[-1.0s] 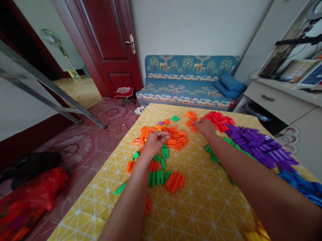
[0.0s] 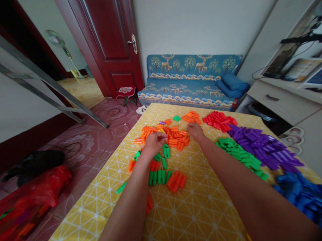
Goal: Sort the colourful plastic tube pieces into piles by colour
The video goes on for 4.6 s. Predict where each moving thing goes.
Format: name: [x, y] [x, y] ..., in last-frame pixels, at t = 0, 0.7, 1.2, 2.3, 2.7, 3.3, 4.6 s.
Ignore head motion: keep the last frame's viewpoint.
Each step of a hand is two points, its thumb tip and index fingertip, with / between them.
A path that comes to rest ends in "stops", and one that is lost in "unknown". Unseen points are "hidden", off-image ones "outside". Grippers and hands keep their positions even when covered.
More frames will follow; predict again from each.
bunch of orange tube pieces: [178, 142] [176, 148] [178, 149] [184, 149] [183, 149] [190, 149] [188, 149]
left hand: [166, 139]/[168, 137] [170, 148]/[174, 143] [172, 141]/[171, 144] [169, 147]/[171, 139] [172, 150]/[172, 143] [174, 147]/[170, 139] [163, 134]/[163, 131]

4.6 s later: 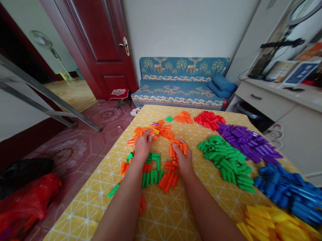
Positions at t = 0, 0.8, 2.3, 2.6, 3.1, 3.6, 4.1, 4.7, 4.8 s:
bunch of orange tube pieces: [178, 148] [184, 130] [186, 124] [186, 124] [186, 124] hidden hidden hidden hidden
handful of orange tube pieces: [167, 134] [167, 134] [167, 143] [167, 146] [174, 146] [172, 147] stops
left hand: [155, 134]/[156, 131] [162, 142]/[163, 134] [164, 148]/[169, 136] [162, 148]/[167, 142] [165, 145]/[165, 143] [171, 147]/[168, 145] [161, 133]/[170, 133] [167, 138]/[168, 136] [159, 135]/[160, 133]
right hand: [174, 144]/[176, 140] [179, 131]/[183, 127] [168, 148]/[167, 137] [168, 149]/[168, 144] [172, 148]/[173, 143] [167, 148]/[170, 145] [163, 152]/[167, 138] [164, 153]/[169, 147] [165, 152]/[170, 146]

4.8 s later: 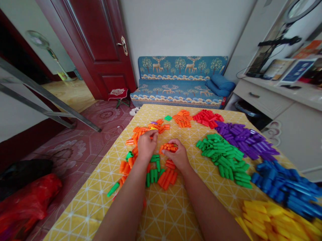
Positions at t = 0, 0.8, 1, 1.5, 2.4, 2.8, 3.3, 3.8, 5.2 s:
handful of orange tube pieces: [169, 147] [168, 147] [167, 148] [166, 149] [177, 143] [175, 144] [171, 145] [189, 127] [182, 123]
small yellow tube piece: [143, 142] [157, 147] hidden hidden hidden [160, 150] stops
left hand: [158, 134]/[158, 132] [154, 145]/[155, 142] [157, 147]/[160, 143] [157, 149]/[164, 147] [163, 148]/[163, 144] [162, 142]/[161, 145] [165, 140]/[165, 143] [162, 140]/[164, 141] [162, 142]/[164, 143]
right hand: [164, 151]/[168, 145] [163, 151]/[166, 143] [162, 153]/[165, 144] [161, 154]/[162, 140] [170, 143]/[175, 139] [168, 145]/[172, 139] [165, 149]/[167, 139] [186, 127]/[189, 123] [175, 128]/[180, 122]

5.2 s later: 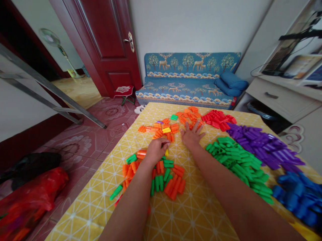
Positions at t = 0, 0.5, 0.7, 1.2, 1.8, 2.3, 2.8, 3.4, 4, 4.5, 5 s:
handful of orange tube pieces: [191, 125] [196, 119] [195, 120] [195, 120] [195, 120] hidden hidden hidden hidden hidden hidden
green tube piece: [174, 118] [174, 118] [173, 119] [174, 127] [229, 144] [228, 144] hidden hidden hidden hidden hidden
yellow tube piece: [167, 130] [167, 130] [167, 130] [167, 130] [167, 130] [169, 135] [172, 141] [185, 155] hidden hidden hidden
small yellow tube piece: [167, 153] [167, 153] [167, 153] [167, 153] [167, 153] [172, 149] [177, 146] [179, 152] hidden hidden hidden
left hand: [168, 144]/[171, 145] [168, 145]/[171, 145] [168, 145]/[171, 145] [164, 142]/[167, 142] [167, 144]/[167, 135] [158, 143]/[162, 142] [170, 140]/[168, 138] [176, 146]/[174, 149] stops
right hand: [183, 130]/[188, 123] [181, 122]/[176, 115] [178, 122]/[171, 118] [176, 129]/[174, 124] [232, 148]/[236, 140] [167, 157]/[162, 153] [179, 147]/[179, 145] [181, 151]/[179, 150] outside/[267, 226] [230, 229]/[219, 202] [170, 172]/[168, 157]

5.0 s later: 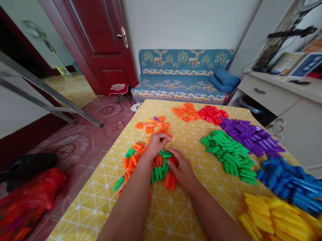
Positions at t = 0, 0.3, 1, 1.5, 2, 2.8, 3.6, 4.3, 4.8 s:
purple tube piece: [156, 118] [156, 118] [156, 118] [156, 118] [158, 124] [162, 136] [170, 143] [177, 150] hidden
heap of orange and green tube pieces: [154, 164] [154, 164] [154, 164] [154, 164] [154, 164] [150, 170] [156, 175] stops
left hand: [170, 138]/[169, 142] [169, 140]/[170, 141] [169, 142]/[172, 144] [173, 141]/[171, 145] [166, 122]/[163, 119] [159, 152]/[164, 141] [163, 139]/[167, 139] [173, 153]/[175, 148] [175, 157]/[177, 153]
right hand: [167, 162]/[165, 149] [168, 161]/[165, 151] [169, 162]/[166, 151] [172, 157]/[171, 148] [172, 156]/[171, 149] [181, 152]/[179, 149] [178, 154]/[176, 150] [178, 153]/[176, 148] [242, 121]/[242, 126]

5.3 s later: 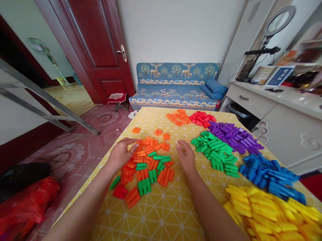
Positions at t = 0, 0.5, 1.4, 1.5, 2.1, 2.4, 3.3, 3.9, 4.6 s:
heap of orange and green tube pieces: [145, 166] [150, 168] [156, 165] stops
red tube piece: [120, 191] [135, 196] [148, 193] stops
small bunch of orange tube pieces: hidden hidden [162, 137] [162, 137] [162, 137] [164, 137] [161, 142] [177, 114] [176, 113]
left hand: [139, 145]/[139, 141] [144, 152]/[141, 146] [151, 142]/[152, 140] stops
right hand: [178, 145]/[177, 142] [160, 156]/[162, 146] [164, 136]/[166, 135] [165, 133]/[167, 136] [167, 136]/[164, 133] [167, 142]/[166, 139] [162, 146]/[159, 143] [177, 116]/[177, 111] [169, 120]/[172, 114]

